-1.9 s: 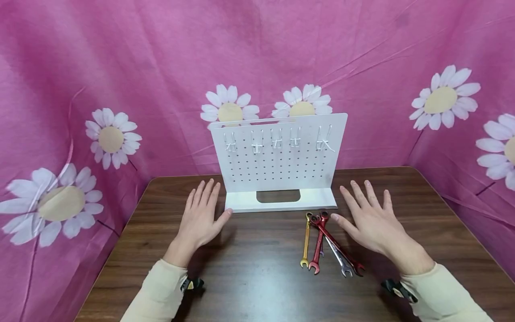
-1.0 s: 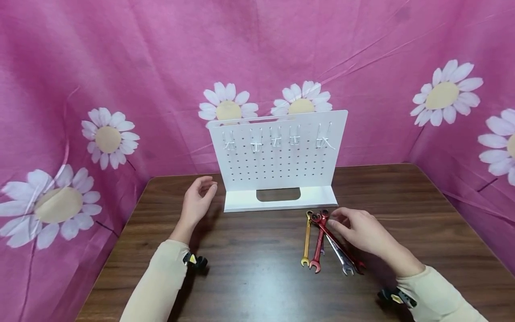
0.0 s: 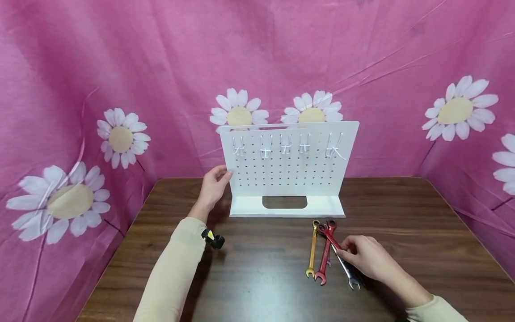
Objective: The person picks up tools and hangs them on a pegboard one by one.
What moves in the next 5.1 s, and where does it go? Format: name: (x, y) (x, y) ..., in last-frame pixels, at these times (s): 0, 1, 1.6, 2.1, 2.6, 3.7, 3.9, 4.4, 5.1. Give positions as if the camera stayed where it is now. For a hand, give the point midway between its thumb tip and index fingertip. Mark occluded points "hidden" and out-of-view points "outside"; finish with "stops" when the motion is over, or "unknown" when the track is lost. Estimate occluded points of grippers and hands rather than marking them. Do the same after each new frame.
dark red combination wrench: (343, 254) (351, 252) (335, 239) (316, 231) (300, 222) (267, 206) (259, 201) (246, 192) (241, 183)
right hand: (346, 256) (353, 251) (337, 240) (318, 229) (302, 221) (269, 205) (263, 201) (249, 192) (243, 181)

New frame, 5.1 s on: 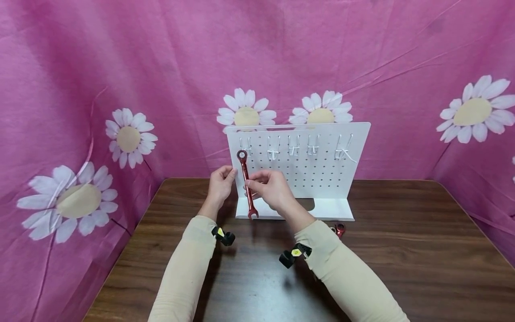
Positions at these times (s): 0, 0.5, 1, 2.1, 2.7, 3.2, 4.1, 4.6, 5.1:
dark red combination wrench: (248, 184) (248, 183) (249, 176) (248, 170) stops
right hand: (250, 182) (250, 181) (252, 174) (258, 176) (264, 184) (274, 187) (293, 202) (311, 213) (325, 226)

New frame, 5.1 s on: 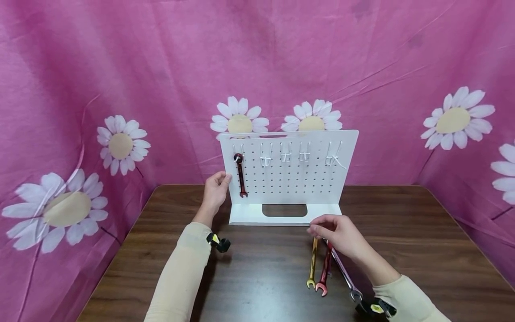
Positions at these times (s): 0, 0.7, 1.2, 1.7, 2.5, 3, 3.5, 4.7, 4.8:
red combination wrench: (327, 262) (327, 262) (327, 262) (327, 262) (331, 258) (332, 255) (330, 251) (298, 220) (295, 217)
right hand: (317, 230) (330, 246) (334, 258) (337, 257) (338, 249) (340, 244) (336, 240) (301, 207) (298, 205)

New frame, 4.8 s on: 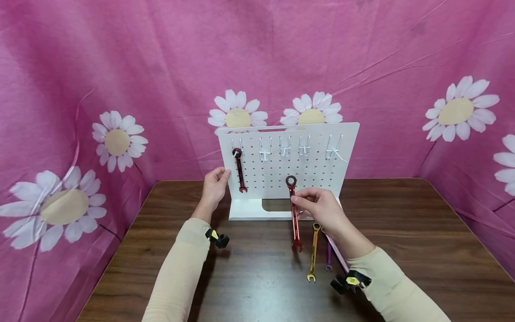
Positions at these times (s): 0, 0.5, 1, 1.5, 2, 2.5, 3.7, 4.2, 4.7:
red combination wrench: (295, 213) (283, 205) (274, 197) (269, 193) (269, 188) (267, 178) (266, 173) stops
right hand: (298, 201) (287, 192) (276, 185) (273, 180) (272, 177) (271, 170) (280, 169) (293, 180) (306, 189)

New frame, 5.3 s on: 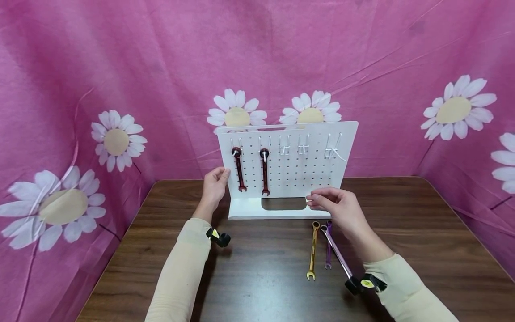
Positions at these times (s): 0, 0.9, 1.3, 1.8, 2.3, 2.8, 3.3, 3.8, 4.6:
silver combination wrench: (340, 257) (340, 257) (340, 257) (340, 257) (340, 257) (340, 257) (342, 261) (341, 254) (333, 239)
right hand: (318, 197) (335, 221) (338, 229) (342, 242) (344, 253) (343, 256) (343, 257) (343, 251) (337, 235)

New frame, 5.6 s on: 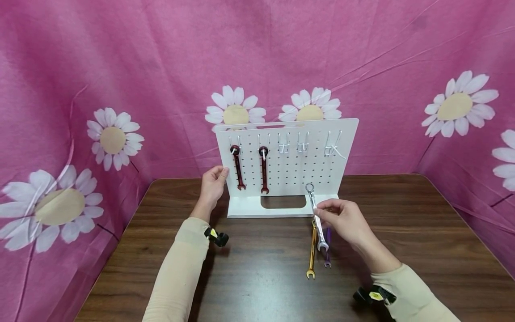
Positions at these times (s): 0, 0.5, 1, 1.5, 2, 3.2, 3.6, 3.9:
silver combination wrench: (316, 216) (307, 208) (300, 199) (292, 192) (290, 186) (287, 174) (285, 169) (284, 165)
right hand: (321, 212) (312, 204) (305, 195) (299, 188) (296, 182) (293, 172) (292, 167) (292, 166)

